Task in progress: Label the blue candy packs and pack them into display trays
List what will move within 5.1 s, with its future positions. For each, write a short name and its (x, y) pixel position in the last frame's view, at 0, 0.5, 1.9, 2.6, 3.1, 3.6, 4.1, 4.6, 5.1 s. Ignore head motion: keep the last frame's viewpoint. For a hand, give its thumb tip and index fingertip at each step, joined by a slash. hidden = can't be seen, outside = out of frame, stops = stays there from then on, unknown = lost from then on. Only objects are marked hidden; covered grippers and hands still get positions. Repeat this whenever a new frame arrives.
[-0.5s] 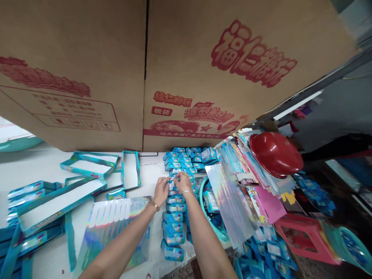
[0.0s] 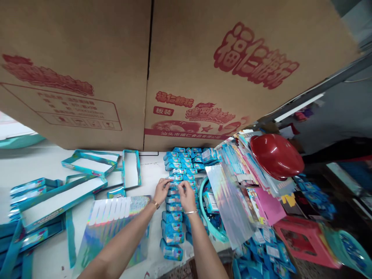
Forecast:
holographic sticker sheet: (113, 231) (113, 231) (113, 231) (116, 252) (110, 277) outside (113, 278) (118, 274) (112, 267)
holographic label strip: (175, 183) (174, 175) (174, 166) hidden hidden hidden hidden hidden hidden
left hand: (170, 182)/(173, 180) (170, 170)/(172, 176) (158, 171)/(157, 170) (131, 206)/(133, 208) (132, 216)/(133, 219) (134, 221)/(135, 226) (139, 219)/(138, 224) (137, 216)/(137, 221) (132, 214)/(133, 219)
right hand: (180, 185)/(179, 188) (178, 170)/(178, 175) (181, 165)/(181, 163) (138, 211)/(134, 203) (139, 231)/(135, 220) (141, 243)/(135, 232) (142, 240)/(138, 233) (142, 238)/(136, 231) (138, 233)/(132, 228)

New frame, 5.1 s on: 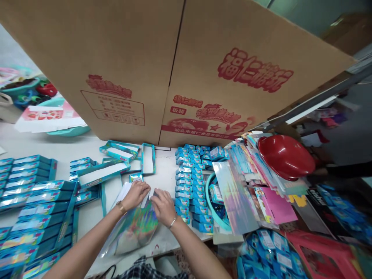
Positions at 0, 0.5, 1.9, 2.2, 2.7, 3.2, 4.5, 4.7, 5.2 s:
holographic sticker sheet: (134, 225) (131, 223) (128, 183) stops
holographic label strip: (146, 198) (145, 198) (180, 151) (181, 152) (182, 155) hidden (183, 156) (180, 149) (180, 148)
left hand: (150, 189)/(150, 193) (148, 187)/(147, 192) (176, 150)/(178, 151) (176, 152)/(178, 153) (179, 153)/(179, 155) (171, 156)/(171, 157) (181, 154)/(181, 158) (175, 147)/(176, 150) (176, 146)/(176, 149)
right hand: (153, 203)/(149, 199) (151, 204)/(148, 200) (186, 149)/(185, 153) (186, 151)/(185, 154) (186, 153)/(187, 153) unknown

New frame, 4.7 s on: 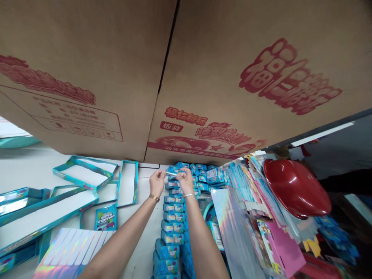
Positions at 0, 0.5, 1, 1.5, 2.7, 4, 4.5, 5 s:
holographic sticker sheet: (67, 267) (67, 267) (67, 267) outside outside outside stops
holographic label strip: hidden hidden hidden hidden outside outside outside (163, 273)
left hand: (165, 170)/(166, 174) (166, 165)/(167, 169) (166, 169)/(164, 167) (97, 232)/(99, 217) outside outside (158, 277)/outside (158, 263)/(156, 269)
right hand: (178, 173)/(181, 170) (179, 169)/(179, 165) (180, 169)/(178, 166) (177, 261)/(177, 257) outside outside (174, 278)/outside (174, 266)/(172, 268)

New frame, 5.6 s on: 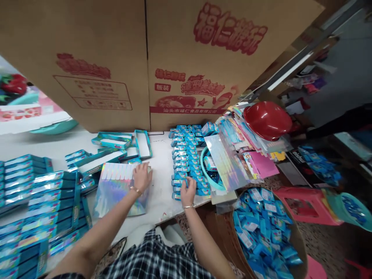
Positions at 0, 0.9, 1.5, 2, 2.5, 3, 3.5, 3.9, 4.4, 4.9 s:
holographic sticker sheet: (120, 190) (137, 208) (126, 194) stops
holographic label strip: hidden (156, 184) (172, 178) (178, 175) (177, 176) (177, 179) hidden hidden hidden hidden
left hand: (151, 172)/(150, 166) (151, 174)/(152, 178) (167, 173)/(169, 179) (174, 172)/(174, 179) (173, 173)/(173, 180) (172, 173)/(173, 180) (176, 160)/(174, 153) (183, 134)/(181, 126) (182, 137)/(181, 132) (187, 141)/(186, 137)
right hand: (184, 181)/(184, 178) (160, 181)/(158, 181) (177, 179)/(176, 181) (183, 172)/(182, 174) (183, 173)/(181, 174) (183, 174)/(182, 172) (192, 195)/(196, 194) (186, 189)/(185, 191) (186, 185)/(186, 187) (186, 185)/(188, 185)

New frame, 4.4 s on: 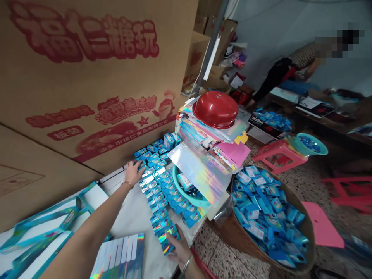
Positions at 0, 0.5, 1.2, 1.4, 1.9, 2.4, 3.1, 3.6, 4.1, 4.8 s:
holographic sticker sheet: (116, 267) (116, 267) (116, 267) (116, 267) (116, 267) (116, 267) (116, 267) (116, 267) (116, 267) outside
row of blue candy packs: (155, 201) (156, 204) (152, 214) (140, 223) (134, 236) (128, 240) (109, 242) stops
small bunch of blue candy packs: hidden hidden (134, 169) (134, 169) (134, 169) (134, 169) (131, 171) (128, 173) (110, 184) (105, 190)
left hand: (144, 167)/(142, 161) (151, 170)/(149, 165) (145, 182)/(144, 181) (135, 191)/(133, 189) (108, 225)/(105, 215) (107, 228)/(110, 220) (108, 190)/(110, 185) (112, 190)/(114, 187) (96, 196)/(110, 188) outside
right hand: (169, 231)/(174, 225) (169, 232)/(175, 221) (164, 238)/(168, 225) (153, 252)/(158, 236) (157, 231)/(159, 221) (136, 199)/(138, 193) (129, 181)/(129, 171) (128, 178)/(120, 169) (104, 191)/(101, 181) (149, 268)/(150, 264)

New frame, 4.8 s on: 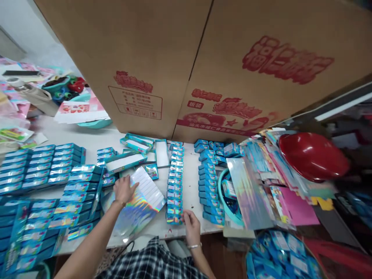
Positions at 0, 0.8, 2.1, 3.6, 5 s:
holographic sticker sheet: (134, 205) (152, 219) (165, 214) (176, 202) (168, 185)
left hand: (136, 183)/(129, 177) (151, 209)/(155, 196) (173, 205)/(175, 192) (219, 226)/(216, 222) (218, 225)/(212, 230)
right hand: (185, 212)/(183, 211) (213, 223)/(208, 215) (222, 234)/(218, 227) (223, 227)/(221, 216) (225, 231)/(221, 234)

